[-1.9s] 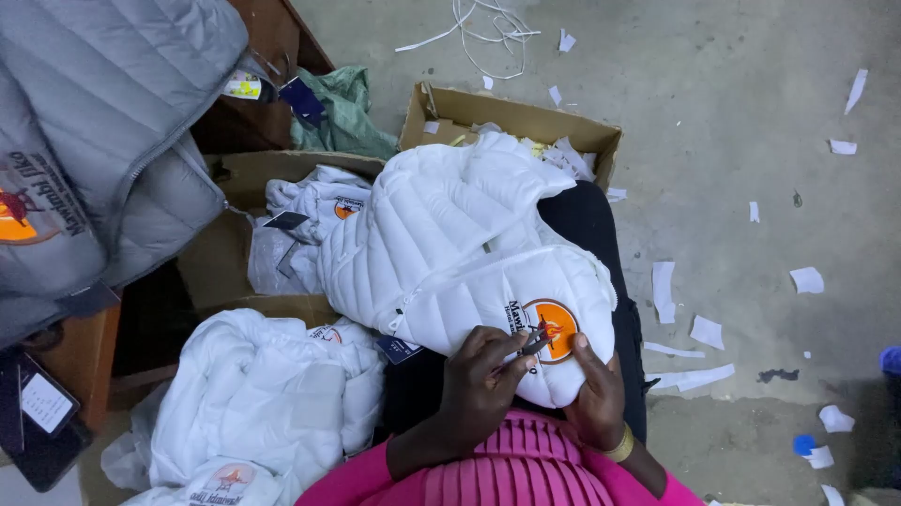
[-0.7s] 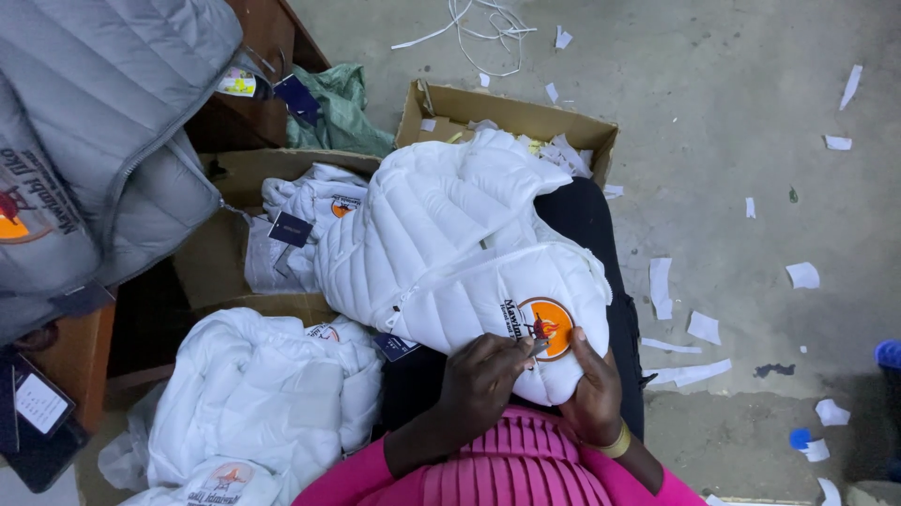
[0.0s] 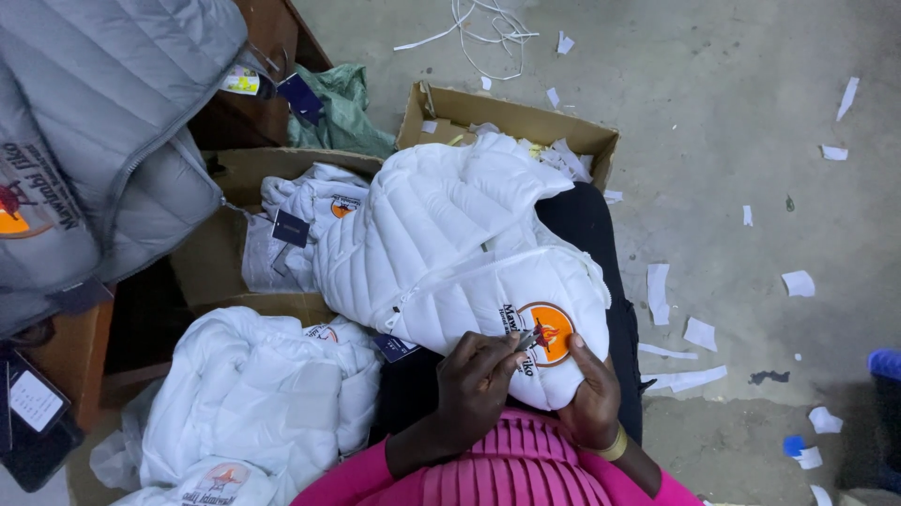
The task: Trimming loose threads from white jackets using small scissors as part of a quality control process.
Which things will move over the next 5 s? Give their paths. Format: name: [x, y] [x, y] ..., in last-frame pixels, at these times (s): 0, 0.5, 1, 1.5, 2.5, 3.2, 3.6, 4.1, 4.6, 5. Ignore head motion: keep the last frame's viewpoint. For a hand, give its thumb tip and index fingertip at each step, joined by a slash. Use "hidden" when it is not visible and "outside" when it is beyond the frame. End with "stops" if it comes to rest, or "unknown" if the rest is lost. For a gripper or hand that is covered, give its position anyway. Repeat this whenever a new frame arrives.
left hand: [520, 352]/[518, 332] [518, 349]/[521, 337] [520, 360]/[519, 342] [517, 364]/[524, 351] [519, 367]/[516, 345] [517, 366]/[519, 341] [518, 364]/[524, 344] [516, 362]/[510, 338] stops
right hand: [552, 371]/[574, 341] [551, 372]/[574, 344] [555, 370]/[575, 340] [555, 371]/[572, 341] [555, 376]/[574, 348] [554, 367]/[573, 346] [554, 370]/[573, 345] [545, 373]/[581, 345] [584, 345]/[569, 321] [584, 348]/[571, 324]

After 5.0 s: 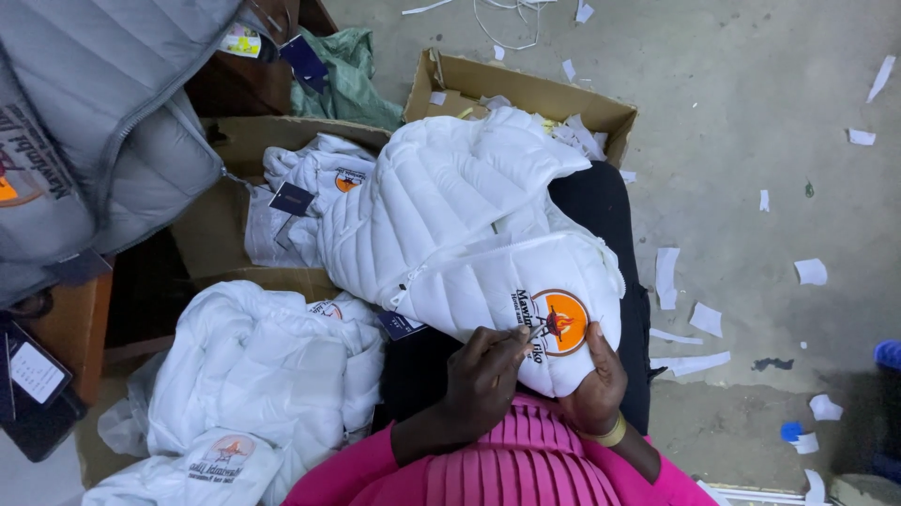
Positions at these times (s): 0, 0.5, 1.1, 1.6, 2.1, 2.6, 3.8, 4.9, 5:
white puffer vest with orange logo: [476, 246] [477, 247] [477, 247] [477, 246] [477, 246] [478, 247] [482, 243] [499, 235] [497, 236]
small thread scissors: [532, 335] [540, 342] [540, 343] [540, 344] [540, 343] [539, 340] hidden [561, 318] [560, 319]
left hand: [522, 348]/[526, 329] [534, 355]/[533, 332] [534, 356]/[534, 333] [533, 358]/[533, 335] [534, 358]/[533, 333] [532, 352]/[533, 334] [538, 457]/[575, 473] [553, 325]/[564, 299] [552, 325]/[564, 300]
right hand: [596, 336]/[582, 311] [563, 353]/[584, 331] [559, 357]/[587, 336] [559, 360]/[585, 336] [559, 359]/[583, 337] [559, 361]/[586, 338] [571, 365]/[576, 286] [601, 317]/[575, 292] [600, 321]/[577, 299]

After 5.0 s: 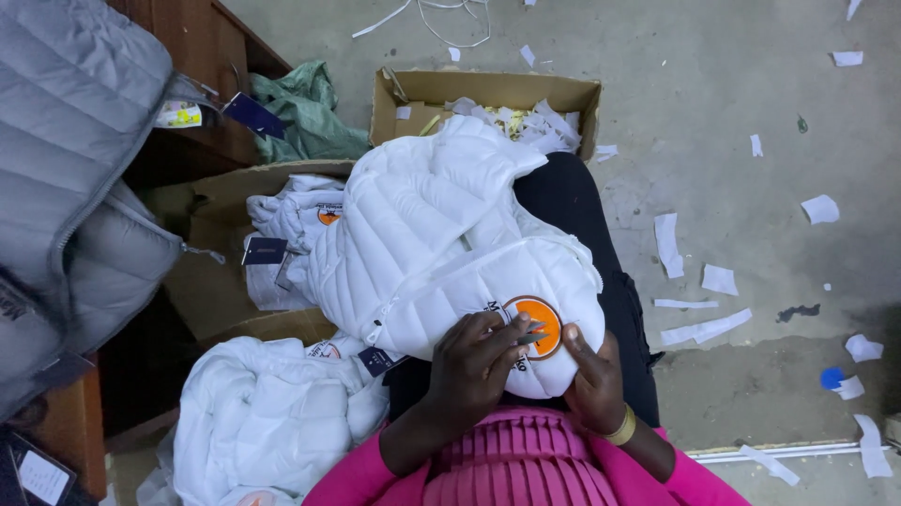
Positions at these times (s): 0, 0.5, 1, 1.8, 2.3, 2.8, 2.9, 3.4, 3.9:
small thread scissors: [527, 335] [527, 335] [526, 337] [482, 320] [477, 355] [471, 365] stops
left hand: [521, 341]/[527, 315] [513, 335]/[527, 321] [514, 343]/[519, 324] [488, 335]/[482, 300] [481, 369]/[473, 333] [470, 373]/[466, 346] stops
right hand: [571, 328]/[547, 307] [568, 326]/[545, 300] [567, 334]/[541, 316] [574, 335]/[548, 300] [560, 336]/[531, 318] [556, 334]/[522, 309] stops

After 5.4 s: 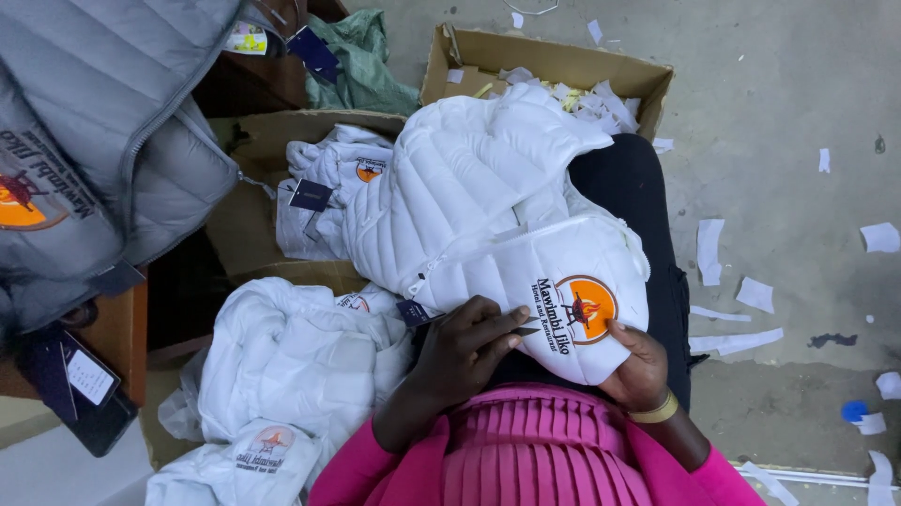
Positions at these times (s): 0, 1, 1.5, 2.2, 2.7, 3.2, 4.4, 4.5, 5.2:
right hand: [614, 309]/[570, 294] [615, 312]/[576, 295] [615, 312]/[575, 299] [620, 318]/[588, 305] [604, 329]/[592, 305] [610, 329]/[581, 289] [603, 335]/[584, 307] [604, 334]/[582, 307] [610, 335]/[573, 305]

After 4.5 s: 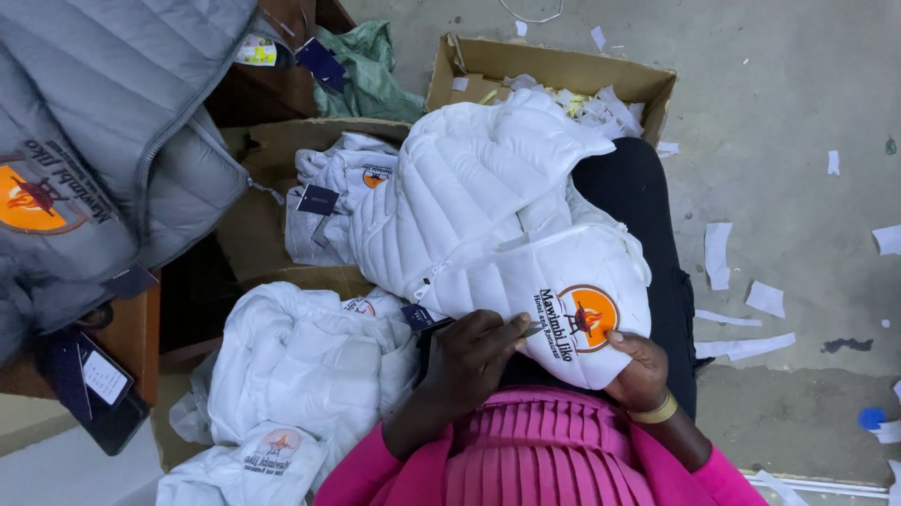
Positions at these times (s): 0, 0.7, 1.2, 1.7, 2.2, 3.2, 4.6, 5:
small thread scissors: [525, 333] [525, 330] [526, 327] [526, 321] [530, 319] [537, 333] [549, 342] [549, 338]
left hand: [514, 337]/[525, 316] [521, 338]/[527, 310] [522, 336]/[529, 307] [520, 330]/[527, 303] [524, 328]/[536, 308] [536, 344]/[536, 317] [545, 347]/[551, 334] [543, 345]/[553, 335]
right hand: [609, 335]/[587, 309] [615, 336]/[578, 306] [615, 335]/[572, 300] [613, 332]/[580, 309] [618, 326]/[579, 304] [609, 327]/[592, 310] [611, 308]/[583, 297] [611, 315]/[586, 305]

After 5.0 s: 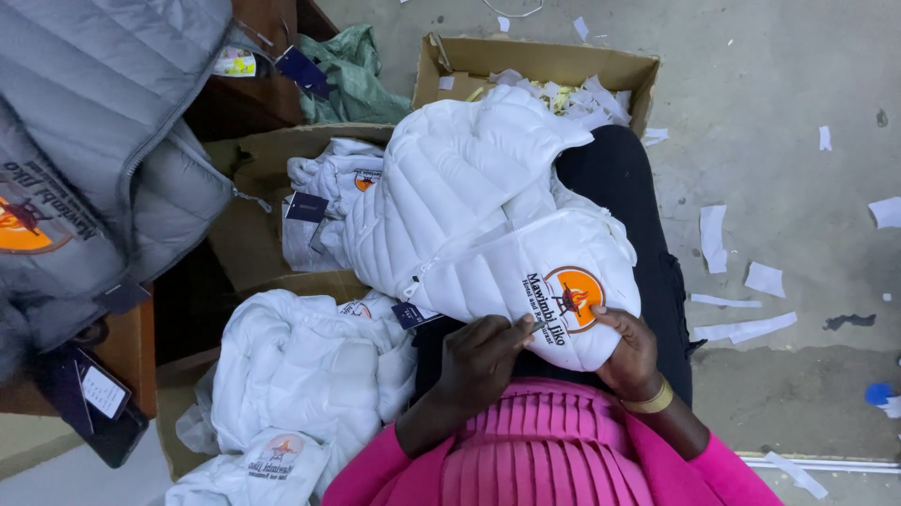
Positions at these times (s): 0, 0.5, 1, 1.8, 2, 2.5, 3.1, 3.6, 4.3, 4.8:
right hand: [598, 303]/[573, 295] [611, 310]/[589, 298] [616, 309]/[597, 297] [608, 310]/[590, 302] [610, 311]/[592, 303] [609, 309]/[590, 304] [593, 305]/[574, 301] stops

